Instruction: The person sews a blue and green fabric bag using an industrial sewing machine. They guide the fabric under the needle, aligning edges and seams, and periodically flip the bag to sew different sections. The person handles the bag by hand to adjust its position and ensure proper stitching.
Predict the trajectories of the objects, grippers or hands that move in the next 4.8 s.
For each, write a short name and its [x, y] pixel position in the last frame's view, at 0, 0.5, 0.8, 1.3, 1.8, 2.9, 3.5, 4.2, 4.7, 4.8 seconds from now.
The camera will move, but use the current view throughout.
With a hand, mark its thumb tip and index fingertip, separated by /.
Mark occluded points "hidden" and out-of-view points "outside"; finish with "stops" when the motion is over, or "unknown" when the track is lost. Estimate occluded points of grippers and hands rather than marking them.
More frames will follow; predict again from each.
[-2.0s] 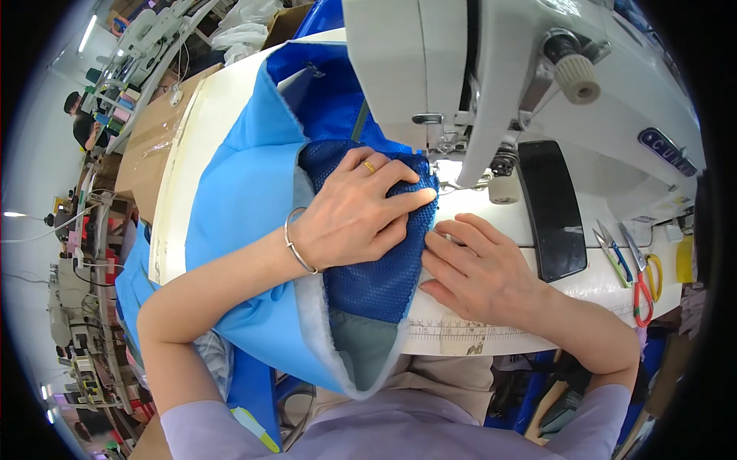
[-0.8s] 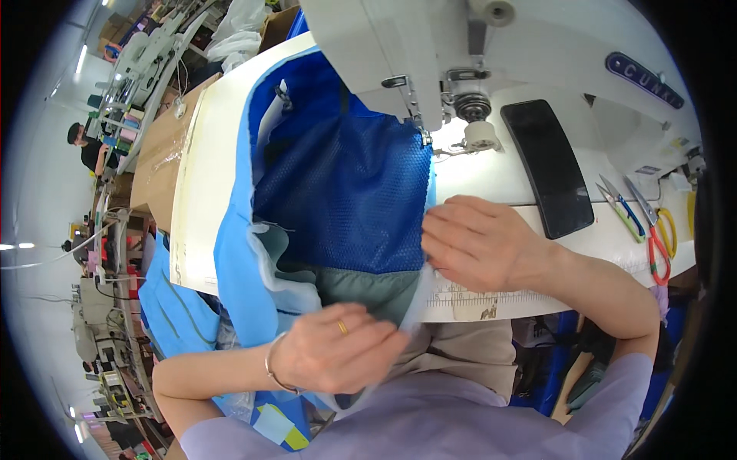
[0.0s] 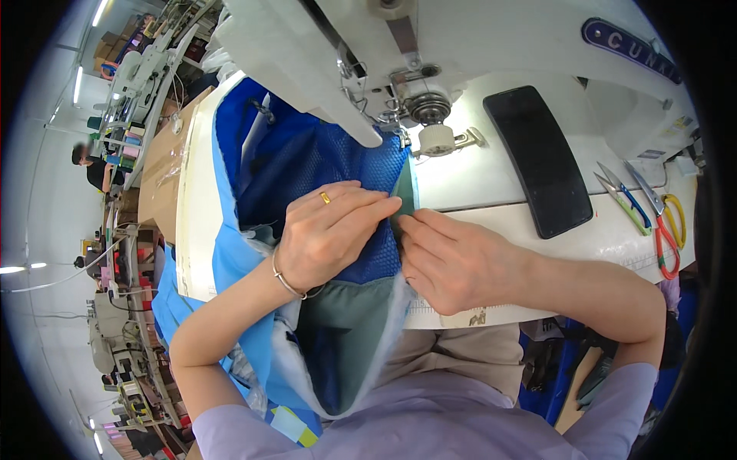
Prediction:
blue and green fabric bag: [309, 236] [310, 231] [309, 224] [310, 217] [298, 219] [307, 228] [308, 227] [305, 223] stops
left hand: [376, 213]/[390, 200] [393, 225]/[412, 208] [392, 231]/[410, 214] [393, 179]/[410, 166] [381, 346]/[377, 307] [362, 218]/[388, 181] [371, 199]/[403, 180] [382, 203]/[405, 189] [389, 212]/[405, 197] [390, 216]/[406, 202]
right hand: [419, 265]/[420, 250] [438, 270]/[448, 260] [446, 282]/[444, 258] [448, 244]/[440, 220] [442, 232]/[427, 211] [426, 306]/[413, 289] [421, 316]/[412, 293] [433, 297]/[434, 280] [440, 235]/[426, 217] [441, 235]/[427, 216]

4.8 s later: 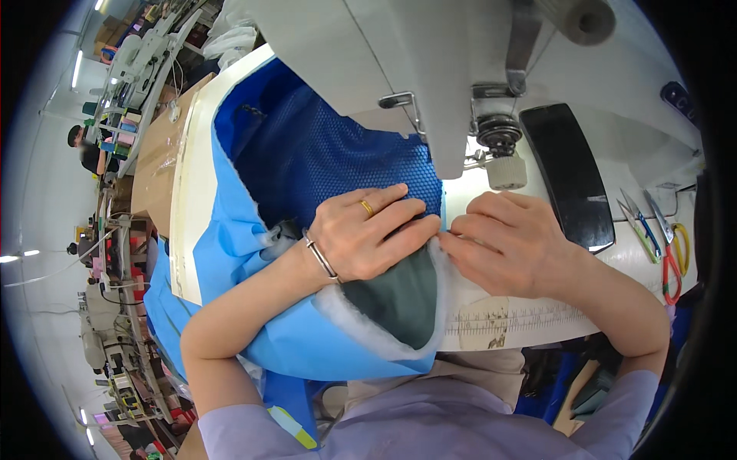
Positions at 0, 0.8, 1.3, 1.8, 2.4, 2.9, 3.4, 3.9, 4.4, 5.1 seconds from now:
blue and green fabric bag: [313, 230] [316, 224] [320, 214] [309, 195] [295, 205] [202, 260] [316, 264] [327, 246] [339, 270] [332, 264]
left hand: [410, 230]/[430, 216] [415, 220]/[424, 215] [407, 228]/[442, 209] [405, 183]/[426, 172] [221, 153]/[219, 138] [69, 259]/[98, 247] [379, 269]/[397, 236] [352, 236]/[375, 214] [416, 186]/[431, 198] [417, 295]/[440, 302]
right hand: [464, 253]/[453, 234] [467, 240]/[458, 227] [479, 253]/[465, 232] [472, 216]/[457, 191] [411, 269]/[418, 241] [347, 380]/[342, 325] [371, 409]/[351, 395] [369, 359]/[380, 331] [367, 410]/[372, 396] [381, 395]/[382, 389]

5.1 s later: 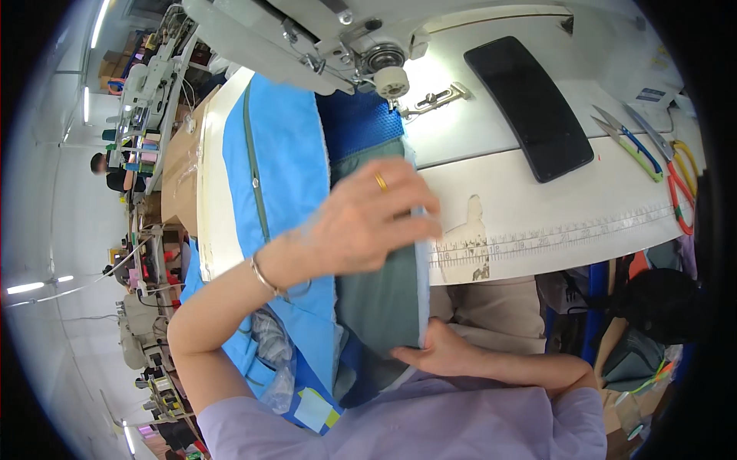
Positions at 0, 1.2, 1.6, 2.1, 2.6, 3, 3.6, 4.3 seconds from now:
left hand: [401, 236]/[419, 237] [424, 216]/[431, 213] [395, 210]/[410, 207] [411, 231]/[415, 231] [398, 218]/[419, 186] [398, 215]/[428, 200] [406, 255]/[413, 258] [432, 263]/[435, 258]
right hand: [389, 351]/[392, 347] [388, 344]/[397, 349] [410, 320]/[430, 309] [408, 336]/[418, 339] [422, 325]/[431, 320] [405, 323]/[420, 321] [402, 349]/[403, 346] [410, 331]/[438, 348]

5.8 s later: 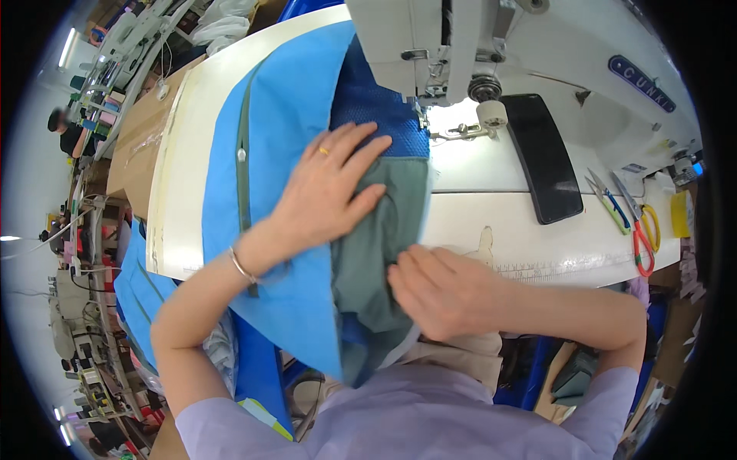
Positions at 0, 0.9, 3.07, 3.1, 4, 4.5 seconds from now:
blue and green fabric bag: [317, 201] [318, 186] [318, 206] [317, 206] [324, 174] [316, 175]
left hand: [372, 188]/[385, 139] [394, 195]/[425, 165] [368, 181]/[405, 159] [368, 181]/[404, 159] [376, 142]/[406, 124] [367, 133]/[389, 112]
right hand: [417, 291]/[403, 270] [415, 289]/[411, 267] [439, 247]/[428, 233] [440, 247]/[428, 232] [441, 202]/[427, 187] [460, 184]/[431, 163]

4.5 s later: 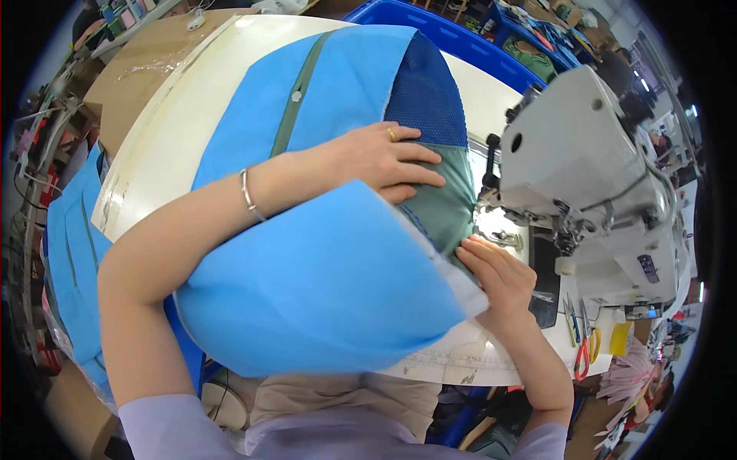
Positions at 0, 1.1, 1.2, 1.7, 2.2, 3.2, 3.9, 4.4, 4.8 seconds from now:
blue and green fabric bag: [336, 207] [342, 203] [344, 204] [347, 208] [345, 208] [327, 207] [288, 303] [275, 221] [305, 280]
left hand: [407, 190]/[438, 181] [445, 155]/[464, 147] [446, 153]/[466, 142] [449, 158]/[466, 149] [446, 156]/[464, 154] [320, 60]/[353, 45] [247, 223]/[282, 198] [110, 82]/[123, 72] [94, 11]/outside
right hand: [472, 274]/[462, 250] [475, 275]/[462, 248] [476, 274]/[463, 248] [471, 276]/[466, 250] [469, 275]/[466, 248] [465, 297]/[450, 257] outside/[362, 422] [319, 421]/[316, 403] [316, 420]/[310, 409]

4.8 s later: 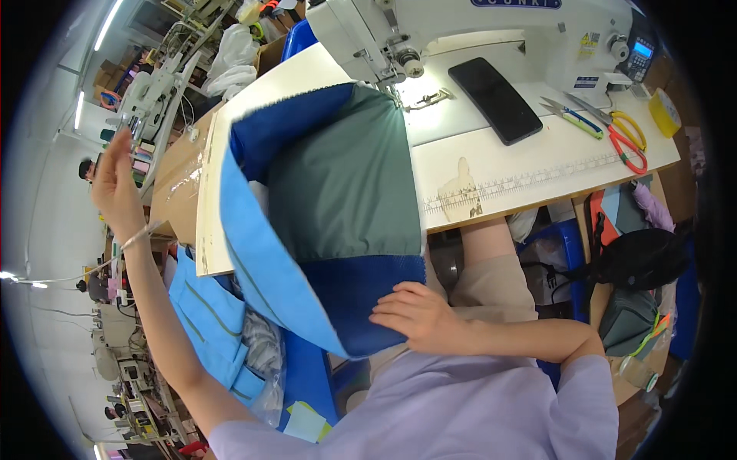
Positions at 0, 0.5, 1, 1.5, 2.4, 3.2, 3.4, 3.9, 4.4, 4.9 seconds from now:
blue and green fabric bag: [322, 213] [327, 220] [326, 205] [344, 189] [335, 199] [334, 210] [338, 215] stops
left hand: [136, 153]/[142, 136] [347, 135]/[344, 104] [346, 139]/[346, 106] [377, 165]/[404, 150] [378, 197]/[409, 176] [391, 157]/[412, 132] [408, 137]/[408, 138] [389, 201]/[405, 173] [409, 192]/[417, 184] [428, 201]/[428, 197]
right hand: [393, 330]/[378, 316] [382, 355]/[364, 341] [375, 292]/[387, 289] [375, 302]/[386, 318] [384, 306]/[424, 332] [399, 307]/[409, 326] [399, 306]/[404, 324] [399, 307]/[392, 316] [401, 315]/[391, 314] [402, 303]/[391, 311]

